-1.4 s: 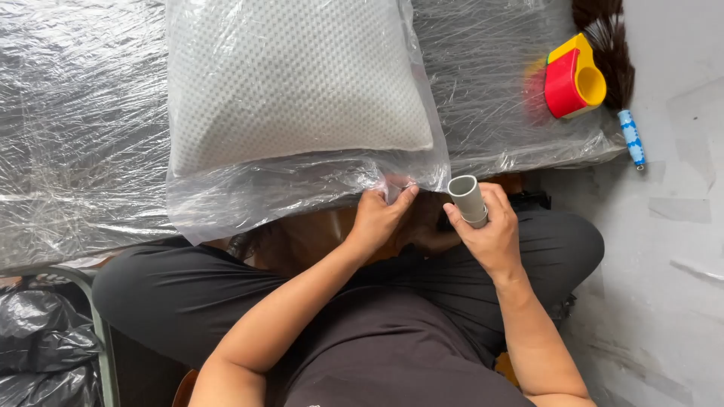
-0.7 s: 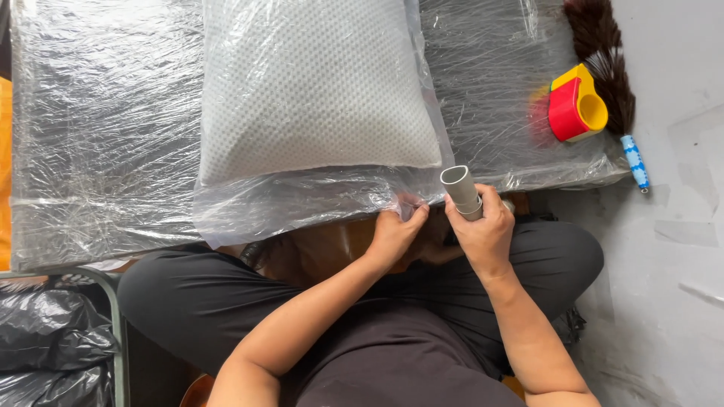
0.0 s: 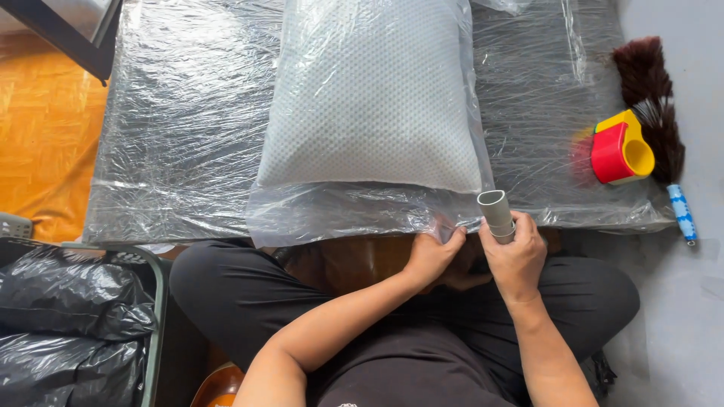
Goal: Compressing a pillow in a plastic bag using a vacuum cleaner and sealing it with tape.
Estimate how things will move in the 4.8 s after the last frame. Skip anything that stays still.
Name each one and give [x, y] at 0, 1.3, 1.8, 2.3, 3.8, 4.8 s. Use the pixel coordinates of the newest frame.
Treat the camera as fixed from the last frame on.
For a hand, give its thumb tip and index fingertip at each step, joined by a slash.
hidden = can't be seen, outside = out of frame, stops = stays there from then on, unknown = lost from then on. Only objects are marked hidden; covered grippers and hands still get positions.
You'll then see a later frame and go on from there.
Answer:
grey vacuum hose nozzle: [498, 217] [493, 265] [490, 249] [484, 246] [485, 248] [485, 239]
white pillow in clear plastic bag: [373, 113] [373, 142] [373, 141] [372, 143] stops
left hand: [471, 234]/[457, 233] [468, 230]/[468, 252] [469, 232]/[464, 255] [470, 230]/[456, 256] [479, 233]/[453, 250] [477, 239]/[454, 243]
right hand: [485, 222]/[504, 217] [489, 274]/[504, 236] [485, 259]/[505, 219] [479, 258]/[489, 226] [473, 250]/[487, 232] [476, 242]/[493, 235]

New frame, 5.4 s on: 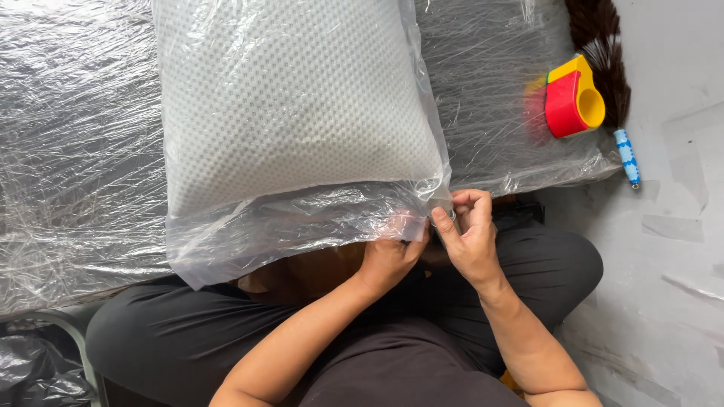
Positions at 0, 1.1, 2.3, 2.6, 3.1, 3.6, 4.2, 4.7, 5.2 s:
grey vacuum hose nozzle: [439, 205] [434, 200] [427, 203] [426, 205] [428, 206] [421, 203] [415, 203] [411, 199] [410, 195]
white pillow in clear plastic bag: [297, 124] [300, 123] [300, 120] [298, 119] [297, 113] [295, 115] [294, 117] [295, 100] [300, 84]
left hand: [437, 222]/[422, 227] [436, 215]/[433, 203] [439, 212]/[435, 218] [429, 215]/[447, 244] [436, 212]/[448, 236] [431, 220]/[428, 213] [419, 215]/[413, 224] [420, 261]/[403, 249] [251, 94]/[188, 56]
right hand: [434, 212]/[453, 203] [443, 211]/[442, 188] [439, 213]/[444, 214] [447, 193]/[444, 189] [426, 209]/[409, 202] [404, 211]/[407, 212] [396, 200]/[412, 212] [392, 196]/[410, 203] [391, 187]/[396, 194]

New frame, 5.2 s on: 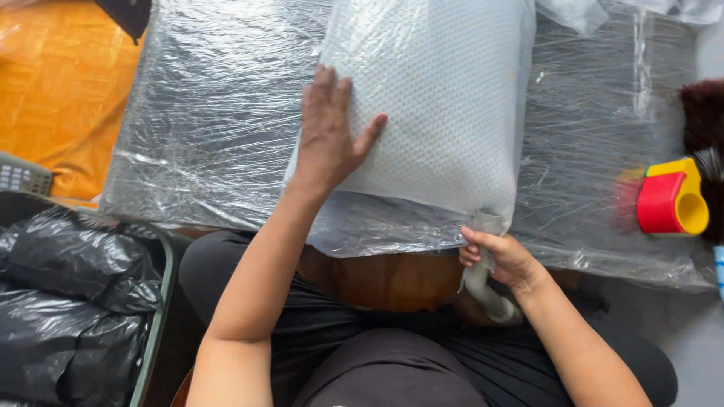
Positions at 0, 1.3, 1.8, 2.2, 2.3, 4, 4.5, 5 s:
grey vacuum hose nozzle: [483, 246] [500, 259] [506, 239] [502, 227] [500, 227] [463, 246] [464, 248] [460, 241]
white pillow in clear plastic bag: [421, 122] [406, 171] [411, 166] [404, 154] [401, 153] [392, 137] [396, 137] [395, 126]
left hand: [383, 119]/[347, 80] outside outside outside outside unknown
right hand: [467, 234]/[469, 241] [503, 198]/[508, 218] [456, 147]/[461, 163] [456, 163]/[459, 178] [460, 166]/[463, 181] [442, 238]/[450, 246] [441, 239]/[453, 247] [439, 232]/[449, 242]

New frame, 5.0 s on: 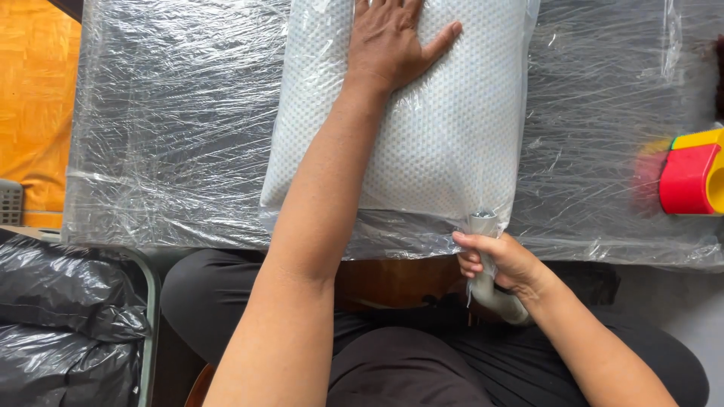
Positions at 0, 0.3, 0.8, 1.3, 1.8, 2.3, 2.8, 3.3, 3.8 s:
left hand: [458, 28]/outside [460, 33]/outside [457, 35]/outside [458, 35]/outside [455, 37]/outside [454, 40]/outside stops

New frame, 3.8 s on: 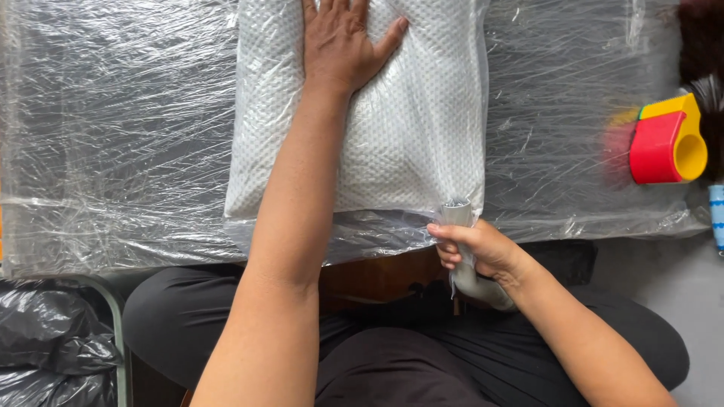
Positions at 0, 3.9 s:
white pillow in clear plastic bag: [360, 116] [369, 93]
left hand: [406, 22]/outside outside

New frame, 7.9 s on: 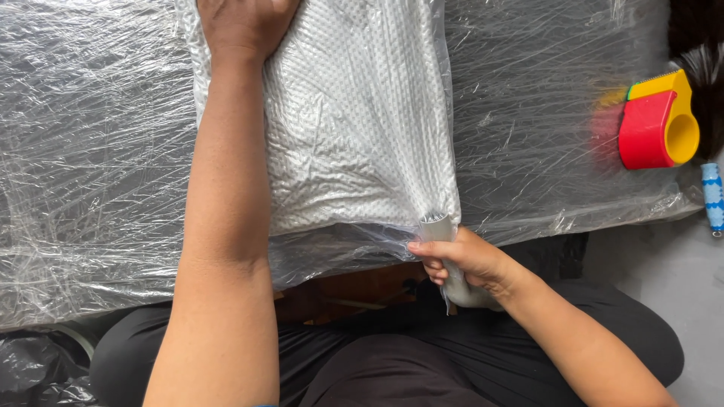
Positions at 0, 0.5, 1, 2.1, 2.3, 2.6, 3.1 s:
white pillow in clear plastic bag: [331, 124] [331, 118] [334, 110] [330, 106] stops

